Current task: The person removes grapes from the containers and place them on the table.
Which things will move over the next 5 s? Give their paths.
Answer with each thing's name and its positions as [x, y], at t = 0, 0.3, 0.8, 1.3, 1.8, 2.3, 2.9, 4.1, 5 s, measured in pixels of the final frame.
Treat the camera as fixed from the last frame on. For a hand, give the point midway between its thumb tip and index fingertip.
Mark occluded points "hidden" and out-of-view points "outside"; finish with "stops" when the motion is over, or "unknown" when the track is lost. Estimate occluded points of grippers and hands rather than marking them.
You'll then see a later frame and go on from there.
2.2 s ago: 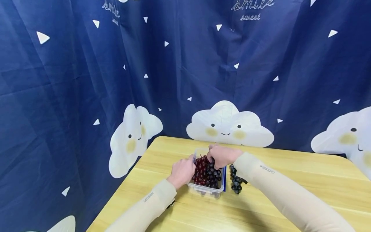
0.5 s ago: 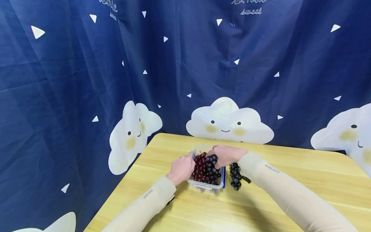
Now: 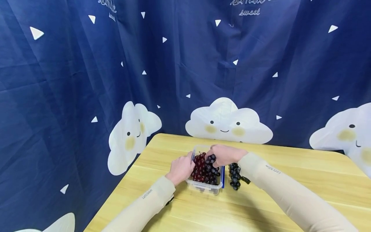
bunch of dark purple grapes: [212, 169] [211, 168] [212, 167] [213, 165] [217, 159] [223, 152] [238, 153] [263, 172] [263, 169]
right hand: [209, 164] [208, 164] [208, 161] [209, 157] [214, 151] [221, 144] [237, 144] [264, 164] [263, 160]

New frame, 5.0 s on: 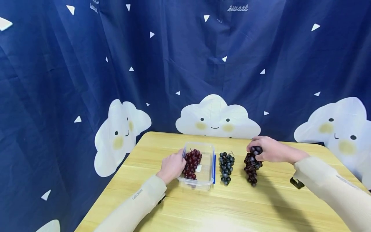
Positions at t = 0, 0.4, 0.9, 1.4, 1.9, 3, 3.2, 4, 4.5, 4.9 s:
bunch of dark purple grapes: [253, 164] [252, 163] [251, 160] [251, 159] [250, 157] [251, 158] [250, 158] [251, 157] [252, 156] [250, 159]
right hand: [252, 155] [250, 151] [247, 149] [246, 147] [247, 143] [251, 144] [251, 146] [249, 151] [251, 151] [249, 153]

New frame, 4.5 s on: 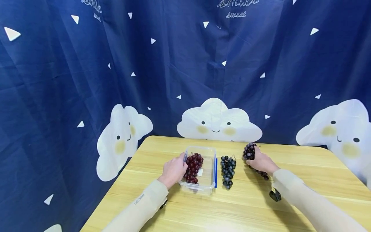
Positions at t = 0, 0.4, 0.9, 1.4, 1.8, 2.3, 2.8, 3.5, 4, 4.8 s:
bunch of dark purple grapes: [253, 159] [251, 162] [252, 166] [253, 171] stops
right hand: [252, 154] [250, 157] [251, 161] [251, 164] [252, 163] [254, 162] [249, 161] [220, 154] [203, 152] [194, 154]

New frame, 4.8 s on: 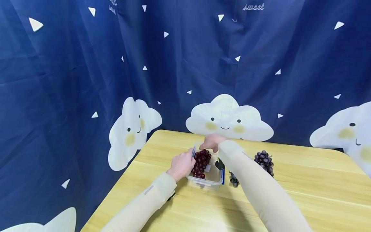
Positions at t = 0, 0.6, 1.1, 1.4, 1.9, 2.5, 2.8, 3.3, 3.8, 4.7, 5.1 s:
bunch of red grapes: [201, 164] [201, 164] [200, 165] [200, 164] [200, 165] [201, 164] [201, 164] [201, 164] [202, 164] [203, 163] [208, 162]
right hand: [202, 150] [198, 151] [196, 154] [196, 155] [196, 154] [199, 155] [198, 156] [198, 157] [199, 156] [202, 152] [204, 150]

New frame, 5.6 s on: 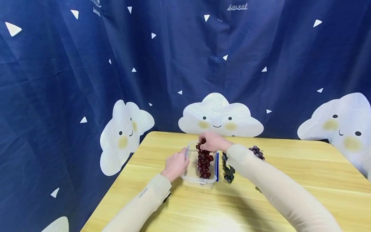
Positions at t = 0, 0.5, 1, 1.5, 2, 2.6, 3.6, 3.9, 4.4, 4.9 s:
bunch of red grapes: [204, 159] [205, 154] [208, 148] [215, 140] [228, 138] [255, 144] [290, 160] [296, 165] [297, 168] [289, 163]
right hand: [200, 147] [200, 143] [204, 137] [213, 129] [227, 127] [255, 131] [290, 147] [295, 151] [296, 156] [287, 148]

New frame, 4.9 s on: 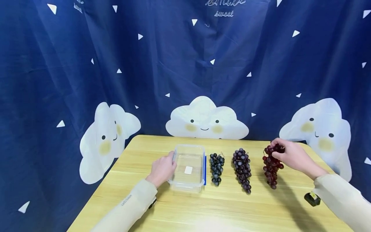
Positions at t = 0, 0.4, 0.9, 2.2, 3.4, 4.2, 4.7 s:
bunch of red grapes: [272, 164] [268, 161] [266, 162] [261, 162] [265, 161] [267, 165] hidden
right hand: [271, 150] [266, 148] [260, 147] [257, 147] [265, 154] [267, 158] unknown

